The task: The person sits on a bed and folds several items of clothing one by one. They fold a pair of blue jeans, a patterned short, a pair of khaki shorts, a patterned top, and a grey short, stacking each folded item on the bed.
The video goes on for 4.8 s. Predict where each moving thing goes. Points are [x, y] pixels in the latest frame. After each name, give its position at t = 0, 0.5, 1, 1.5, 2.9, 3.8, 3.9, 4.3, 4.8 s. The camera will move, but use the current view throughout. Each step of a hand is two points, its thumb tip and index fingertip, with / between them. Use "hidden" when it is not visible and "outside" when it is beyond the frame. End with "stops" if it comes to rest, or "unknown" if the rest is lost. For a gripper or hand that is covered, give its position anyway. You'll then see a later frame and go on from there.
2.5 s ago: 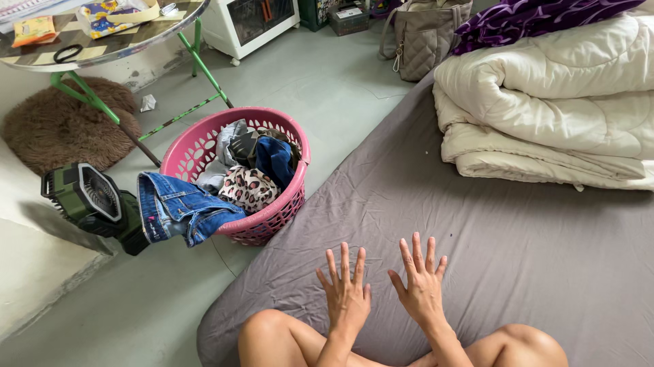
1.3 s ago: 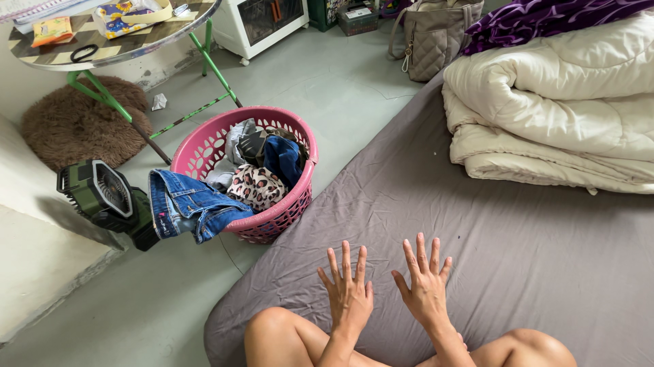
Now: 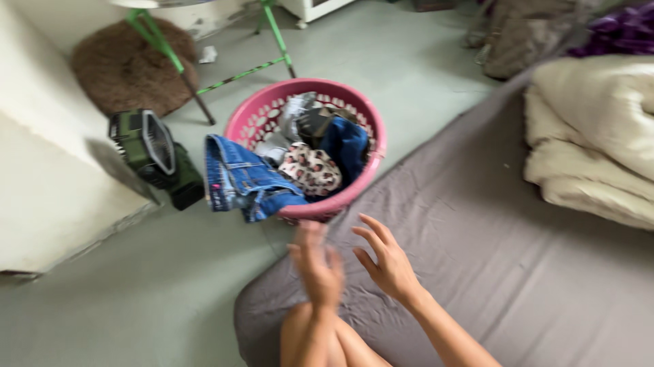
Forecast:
blue jeans: [250, 181] [267, 176] [319, 163] [381, 198] [446, 265] [417, 242] [416, 245] [417, 248] [505, 221]
light grey garment: [286, 127] [286, 127] [286, 127] [325, 130] [400, 225] [284, 141] [287, 157] stops
left hand: [330, 250]/[313, 231] [283, 197]/[272, 195] [265, 195]/[253, 168] [325, 170]/[315, 153] [382, 231]/[381, 211] [281, 173]/[264, 170] [331, 200]/[298, 184] [380, 208]/[384, 204] [462, 251]/[468, 215]
right hand: [356, 252]/[357, 229] [272, 177]/[281, 163] [347, 156]/[341, 153] [428, 174]/[409, 174] [487, 297]/[545, 325] [435, 255]/[460, 265] [454, 262]/[460, 273] [497, 279]/[489, 272] [599, 248]/[592, 221]

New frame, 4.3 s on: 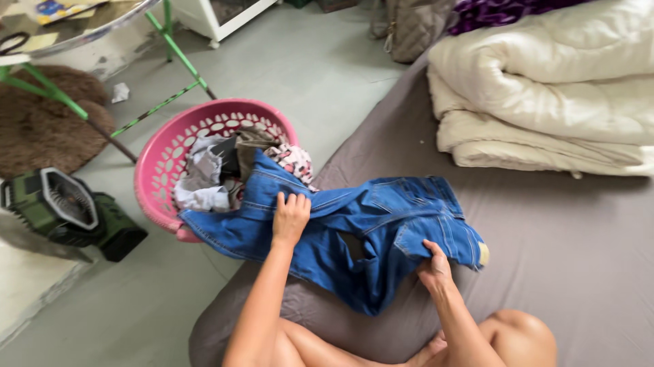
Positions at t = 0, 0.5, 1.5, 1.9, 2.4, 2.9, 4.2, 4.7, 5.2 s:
blue jeans: [353, 234] [404, 189] [343, 231] [368, 231] [490, 237] [416, 232] [362, 259] [366, 268] [360, 260]
pink leopard-print shorts: [292, 163] [292, 163] [292, 163] [292, 163] [292, 163] [329, 200] [192, 164] stops
left hand: [305, 207]/[307, 203] [371, 226]/[365, 193] [305, 216]/[282, 219] [320, 208]/[327, 205] [424, 197]/[433, 180] [338, 215]/[332, 213] [279, 272]/[253, 265] [324, 228]/[330, 209] [311, 220]/[303, 215]
right hand: [426, 241]/[419, 237] [474, 192]/[466, 171] [379, 244]/[359, 248] [393, 240]/[375, 233] [481, 222]/[464, 212] [417, 246]/[405, 245] [438, 223]/[440, 220] [459, 197]/[492, 182] [425, 220]/[437, 213]

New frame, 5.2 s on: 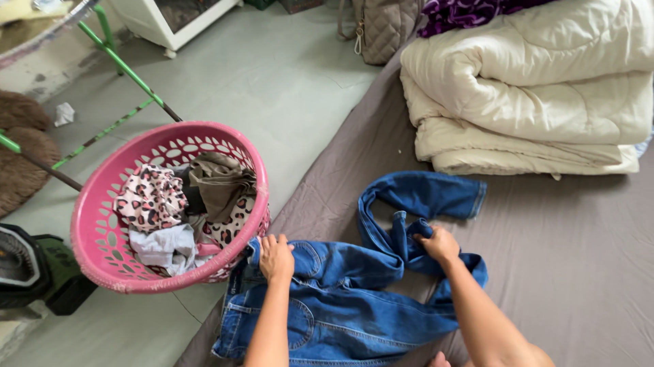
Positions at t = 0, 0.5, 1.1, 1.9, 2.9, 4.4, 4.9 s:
blue jeans: [347, 285] [357, 285] [367, 278] [366, 296] [375, 280] [417, 277] [398, 256]
left hand: [293, 247]/[284, 242] [289, 253]/[284, 247] [293, 221]/[290, 212] [360, 328]/[366, 322] [361, 289]/[353, 267] [307, 278]/[317, 273] [362, 310]/[364, 279]
right hand: [413, 239]/[425, 230] [447, 219]/[461, 204] [587, 253]/[599, 248] [559, 266]/[555, 283] [542, 255]/[546, 255] [639, 272]/[650, 268] [515, 264]/[553, 283]

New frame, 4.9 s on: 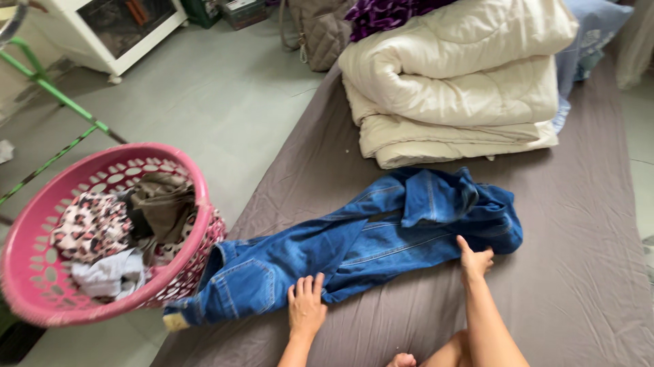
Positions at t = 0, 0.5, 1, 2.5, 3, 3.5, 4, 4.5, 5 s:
blue jeans: [353, 245] [343, 276] [367, 277] [370, 274] [378, 271] [378, 277] [387, 285] [406, 280] [393, 281]
left hand: [323, 301]/[321, 271] [301, 345]/[313, 321] [353, 270]/[358, 257] [349, 264]/[338, 236] [347, 296]/[358, 281] [381, 334]/[389, 315] [225, 324]/[214, 327] [242, 329]/[220, 318] [283, 323]/[284, 291]
right hand: [458, 234]/[494, 245] [514, 239]/[482, 240] [514, 249]/[513, 245] [534, 224]/[523, 230] [488, 232]/[475, 233] [553, 256]/[544, 257] [519, 258]/[528, 266] [464, 237]/[505, 226] [325, 269]/[332, 259]

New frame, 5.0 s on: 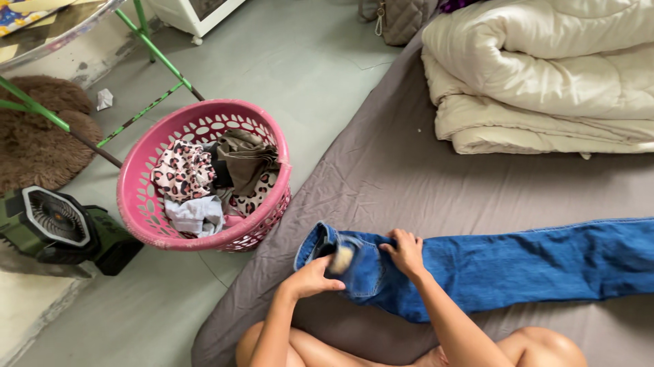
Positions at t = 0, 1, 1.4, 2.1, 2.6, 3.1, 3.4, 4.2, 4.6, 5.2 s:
blue jeans: [455, 270] [447, 271] [436, 266] [437, 269] [529, 275] [526, 279] [539, 276] [537, 270] [526, 268] [505, 264]
left hand: [341, 284]/[344, 256] [290, 257]/[308, 266] [276, 258]/[263, 251] [279, 277]/[274, 266] [432, 272]/[416, 260] [420, 290]/[384, 271] [412, 321]/[386, 283] [399, 315]/[397, 311] [376, 324]/[375, 322] [385, 272]/[375, 263]
right hand: [381, 245]/[389, 237] [388, 234]/[398, 231] [400, 233]/[409, 225] [382, 283]/[393, 254] [541, 273]/[481, 247] [525, 277]/[529, 282] [476, 253]/[490, 241] [399, 235]/[398, 231] [382, 226]/[388, 220] [491, 252]/[509, 257]

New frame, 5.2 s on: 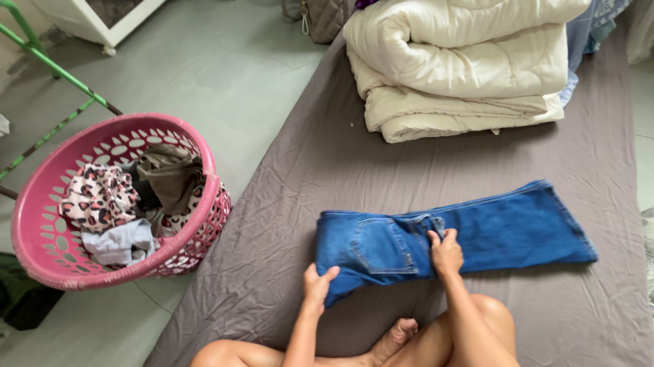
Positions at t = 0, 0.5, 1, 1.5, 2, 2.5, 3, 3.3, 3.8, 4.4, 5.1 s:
blue jeans: [439, 242] [385, 253] [383, 253] [460, 223] [436, 236] [361, 248] [357, 244] [357, 241] [359, 248] [357, 247] [350, 244]
left hand: [336, 271]/[327, 264] [261, 287]/[256, 285] [269, 290]/[259, 284] [449, 280]/[436, 238] [377, 264]/[369, 258] [331, 285]/[324, 289] [405, 289]/[403, 286] [418, 278]/[416, 284] [371, 286]/[374, 294] [319, 275]/[321, 284] [331, 245]/[314, 227]
right hand: [428, 232]/[445, 234] [364, 241]/[377, 243] [349, 258]/[370, 237] [448, 260]/[467, 262] [451, 247]/[438, 253] [410, 222]/[410, 218] [405, 209]/[409, 204] [404, 205]/[407, 202] [401, 206]/[402, 201] [363, 203]/[369, 204] [384, 233]/[389, 236]

